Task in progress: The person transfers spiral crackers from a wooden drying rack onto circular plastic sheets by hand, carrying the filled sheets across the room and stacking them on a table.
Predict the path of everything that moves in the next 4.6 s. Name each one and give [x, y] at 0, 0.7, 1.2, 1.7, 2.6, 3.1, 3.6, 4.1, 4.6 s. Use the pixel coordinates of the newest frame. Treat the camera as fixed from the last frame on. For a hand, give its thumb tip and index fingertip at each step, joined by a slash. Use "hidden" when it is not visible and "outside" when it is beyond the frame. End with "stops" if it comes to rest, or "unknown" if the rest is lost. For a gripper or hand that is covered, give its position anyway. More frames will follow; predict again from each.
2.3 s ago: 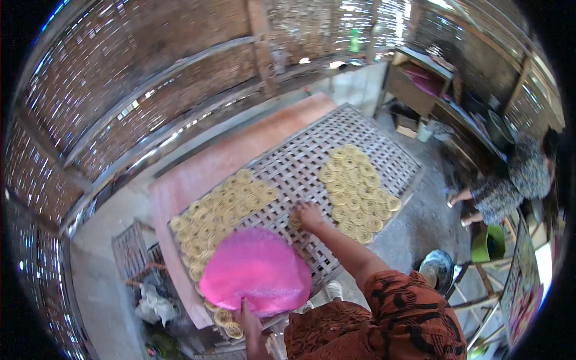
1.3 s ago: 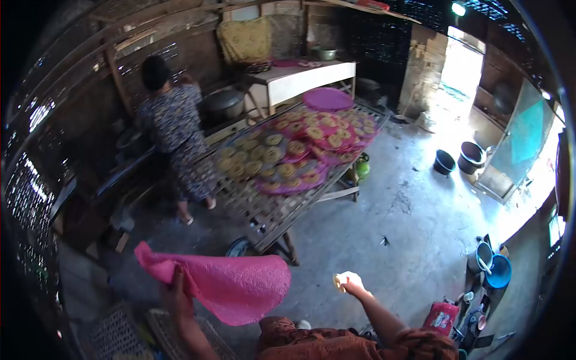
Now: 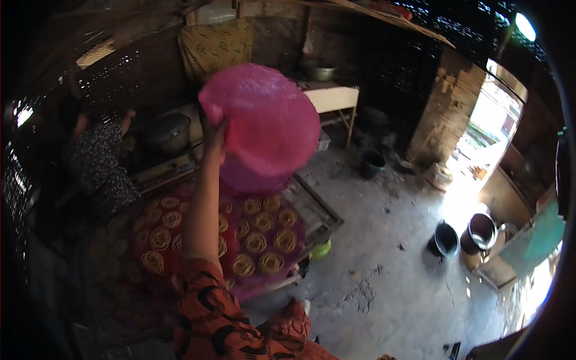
pink round plastic sheet: [261, 119] [249, 172] [249, 172] [249, 172] [249, 172] [249, 172] [249, 172] [248, 173] [248, 168]
spiral cracker: hidden hidden [402, 184] [357, 137] [286, 77] hidden hidden hidden hidden

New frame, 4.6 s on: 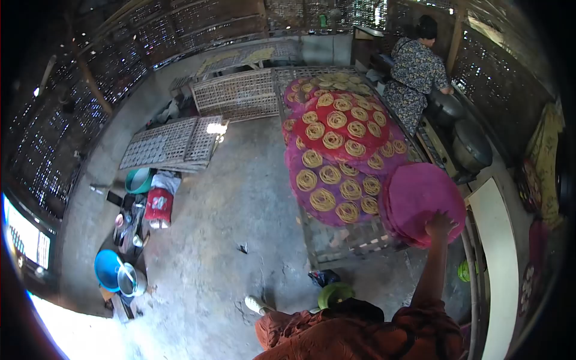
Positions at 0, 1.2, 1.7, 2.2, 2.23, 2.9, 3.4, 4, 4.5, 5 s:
pink round plastic sheet: [425, 202] [419, 187] stops
red round plastic sheet: [342, 126] [342, 126] [342, 126] [346, 117] [344, 114] [355, 73] [352, 63] [340, 109] [337, 125] [335, 115]
spiral cracker: hidden [363, 104] [363, 104] [363, 104] [363, 104] hidden hidden [360, 91] [362, 103] [356, 93]
spiral cracker: hidden [379, 117] [379, 117] [379, 114] [376, 108] hidden hidden [369, 105] [365, 121] [363, 115]
spiral cracker: hidden [373, 127] [373, 127] [375, 122] [371, 112] [376, 84] [380, 59] [360, 104] [353, 123] [353, 111]
spiral cracker: hidden [342, 104] [342, 104] [342, 105] [342, 102] [348, 75] [352, 51] [344, 89] [349, 104] [344, 95]
spiral cracker: hidden hidden hidden hidden hidden hidden hidden [343, 102] [342, 119] [337, 109]
spiral cracker: hidden hidden hidden hidden hidden hidden [365, 85] [347, 125] [336, 141] [340, 130]
spiral cracker: hidden hidden hidden hidden hidden [348, 59] [350, 54] [338, 103] [339, 115] [335, 104]
spiral cracker: hidden hidden hidden hidden hidden hidden [346, 64] [331, 112] [331, 126] [328, 114]
spiral cracker: hidden hidden hidden hidden hidden hidden hidden [325, 125] [318, 137] [318, 127]
spiral cracker: hidden hidden hidden [332, 125] [328, 111] [328, 67] [332, 62] [315, 112] [314, 124] [313, 113]
left hand: [224, 338]/[225, 339] [236, 151]/[239, 150] [288, 82]/[291, 82] [330, 86]/[329, 86] [331, 87]/[330, 87] [344, 53]/[345, 51] [345, 43]/[345, 41] [328, 87]/[328, 85] [315, 92]/[315, 93] [321, 90]/[318, 91]
right hand: [426, 220]/[440, 209] [364, 139]/[370, 145] [374, 148]/[373, 160] [373, 126]/[371, 131] [372, 123]/[370, 128] [374, 52]/[375, 55] [385, 44]/[384, 44] [359, 114]/[360, 117] [348, 150]/[345, 158] [354, 120]/[353, 126]

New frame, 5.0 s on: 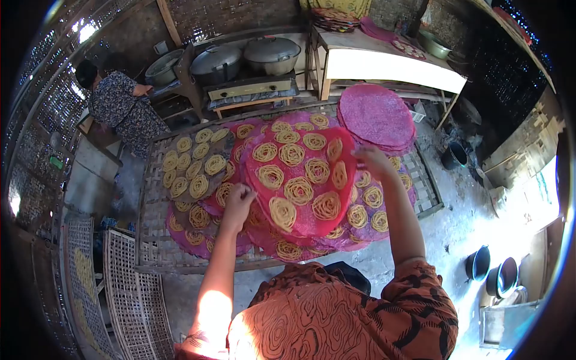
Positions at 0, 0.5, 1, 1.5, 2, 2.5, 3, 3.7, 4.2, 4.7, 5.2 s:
red round plastic sheet: [300, 180] [239, 160] [128, 288] [101, 310] [85, 310] [98, 318] stops
spiral cracker: [287, 137] [203, 107] [100, 285] [84, 313] [75, 316] [91, 328] [92, 328] [92, 328] [92, 328] [93, 330] [90, 335]
spiral cracker: [314, 141] [246, 96] [110, 262] [87, 298] [75, 305] [90, 316] [91, 316] [103, 347] stops
spiral cracker: [334, 149] [273, 90] [111, 252] [85, 289] [72, 296] [87, 306] stops
spiral cracker: [265, 152] [182, 124] [105, 292] [93, 322] [83, 325] [102, 334] [103, 334] [110, 354] [110, 359] stops
spiral cracker: [292, 154] [210, 130] [112, 290] [93, 315] [80, 315] [95, 325] stops
spiral cracker: [317, 170] [254, 138] [125, 281] [96, 305] [80, 306] [93, 313] stops
spiral cracker: [339, 175] [305, 127] [130, 262] [92, 292] [74, 295] [88, 303] stops
spiral cracker: [270, 176] [192, 147] [114, 301] [95, 326] [83, 325] [103, 331] [102, 331] [102, 331] [102, 331] [100, 331] [98, 335]
spiral cracker: [298, 190] [231, 172] [130, 304] [101, 321] [84, 314] [99, 320] stops
spiral cracker: [326, 205] [291, 186] [151, 294] [105, 309] [82, 303] [95, 308] stops
spiral cracker: [283, 212] [209, 204] [133, 324] [104, 335] [86, 323] [102, 326] stops
left hand: [254, 192]/[251, 197] [155, 180]/[155, 182] [110, 321]/[111, 323] [98, 339]/[98, 339] [87, 334]/[86, 333] [103, 340]/[104, 341] [99, 334]/[99, 334] [106, 359]/[106, 358] [98, 348]/[100, 348] [97, 331]/[94, 330] [95, 336]/[95, 336]
right hand: [353, 151]/[352, 155] [321, 88]/[315, 81] [111, 241]/[110, 242] [76, 280]/[77, 281] [65, 288]/[66, 288] [82, 298]/[81, 295] [87, 318]/[85, 318] [93, 344]/[94, 345] [94, 343]/[94, 342] [94, 332]/[91, 330] [86, 333]/[86, 332]

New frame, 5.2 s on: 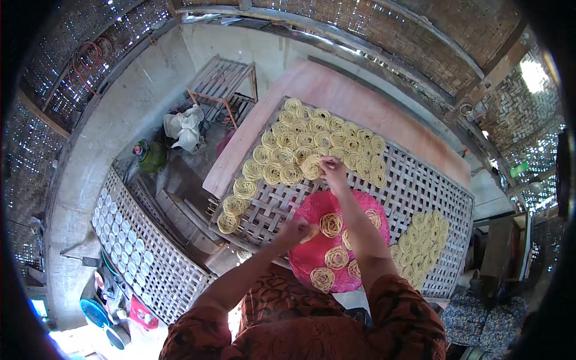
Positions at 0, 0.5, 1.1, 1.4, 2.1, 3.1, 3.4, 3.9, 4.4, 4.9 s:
spiral cracker: [372, 220] [372, 220] [372, 220] [371, 220] [371, 220] [360, 180] stops
spiral cracker: [331, 225] [331, 225] [344, 209] [346, 170] [342, 174] stops
spiral cracker: [349, 238] [349, 238] [349, 238] [349, 238] [349, 238] [349, 238] [351, 239] [374, 191] stops
spiral cracker: [375, 246] [375, 246] [375, 246] [375, 246] [375, 246] [375, 246] [375, 246] [375, 246] [377, 247] [398, 173]
spiral cracker: [308, 232] [337, 165] [326, 171] stops
spiral cracker: [337, 258] [337, 258] [337, 258] [337, 258] [346, 257] [319, 184] stops
spiral cracker: [322, 278] [322, 278] [322, 278] [322, 278] [322, 278] [322, 278] [322, 278] [325, 282] [355, 246] [349, 213]
left hand: [309, 230]/[308, 226] [320, 193]/[319, 188] [337, 206]/[337, 208] [342, 236]/[341, 225] [351, 246]/[349, 241] [314, 198]/[315, 193] [335, 216]/[335, 211] [331, 281]/[339, 276] [362, 231]/[366, 229] [348, 191]/[355, 181]
right hand: [321, 165]/[322, 161] [335, 166]/[333, 161] [339, 214]/[340, 203] [348, 176]/[349, 168] [369, 223]/[374, 219] [361, 195]/[364, 192] [348, 237]/[355, 231] [384, 188]/[385, 184] [375, 246]/[383, 238] [406, 171]/[406, 167]

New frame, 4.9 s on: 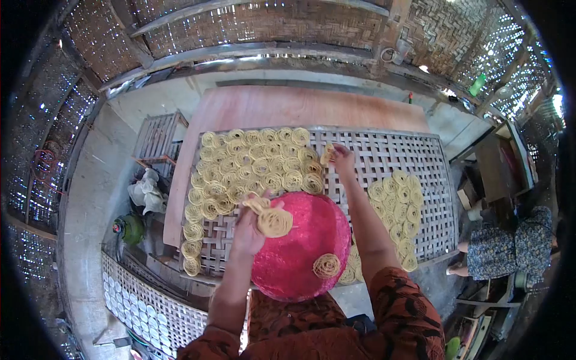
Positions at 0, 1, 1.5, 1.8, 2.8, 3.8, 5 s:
red round plastic sheet: [300, 246] [300, 246] [300, 246] [300, 246] [300, 246] [295, 245] [411, 210]
spiral cracker: [328, 156] [311, 143] stops
spiral cracker: [327, 265] [327, 265] [327, 265] [327, 265] [327, 265] [330, 155] [328, 154]
spiral cracker: [275, 221] [296, 225] [286, 231] [279, 229] [335, 135] stops
spiral cracker: [256, 204] [293, 195] [309, 158] [320, 131] stops
left hand: [250, 205]/[254, 193] [290, 206]/[298, 198] [282, 215]/[290, 211] [270, 212]/[277, 208] [278, 241]/[276, 226] [305, 287]/[304, 281] [254, 261]/[235, 244]
right hand: [332, 151]/[332, 147] [297, 183]/[294, 174] [314, 155]/[313, 148] [326, 127]/[328, 122] [320, 190]/[317, 181] [339, 150]/[339, 146] [433, 207]/[441, 204]

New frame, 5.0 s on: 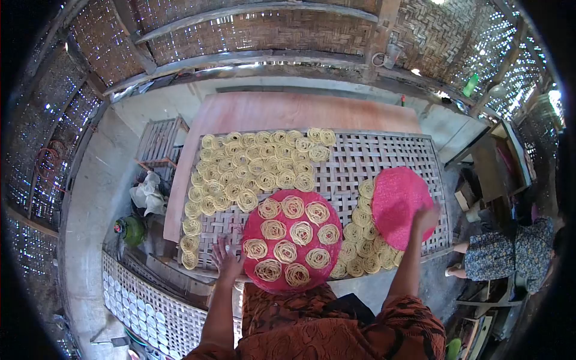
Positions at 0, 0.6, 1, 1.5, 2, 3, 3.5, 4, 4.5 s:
spiral cracker: [269, 209] [269, 209] [269, 209] [269, 209] [270, 208] [299, 182] [304, 182] [304, 182] hidden
spiral cracker: [292, 207] [292, 207] [292, 207] [292, 207] [290, 204] [313, 159] stops
spiral cracker: [317, 212] [317, 212] [317, 212] [317, 212] [317, 212] [317, 212] [314, 211] [339, 178] [330, 158]
spiral cracker: [274, 229] [274, 229] [274, 229] [274, 229] [274, 229] [274, 229] [276, 229] [262, 199] [311, 179]
left hand: [248, 255]/[231, 238] [248, 254]/[232, 244] [249, 257]/[237, 258] [249, 259]/[239, 257] [275, 219]/[270, 210] [277, 183]/[277, 180] [275, 239]/[275, 228] [259, 196]/[258, 195] [304, 171]/[306, 169]
right hand: [423, 202]/[430, 200] [327, 156]/[332, 154] [329, 148]/[330, 146] [315, 155]/[318, 151] [289, 210]/[289, 205] [302, 179]/[300, 178] [313, 208]/[316, 199] [343, 172]/[343, 169] [325, 173]/[323, 167]

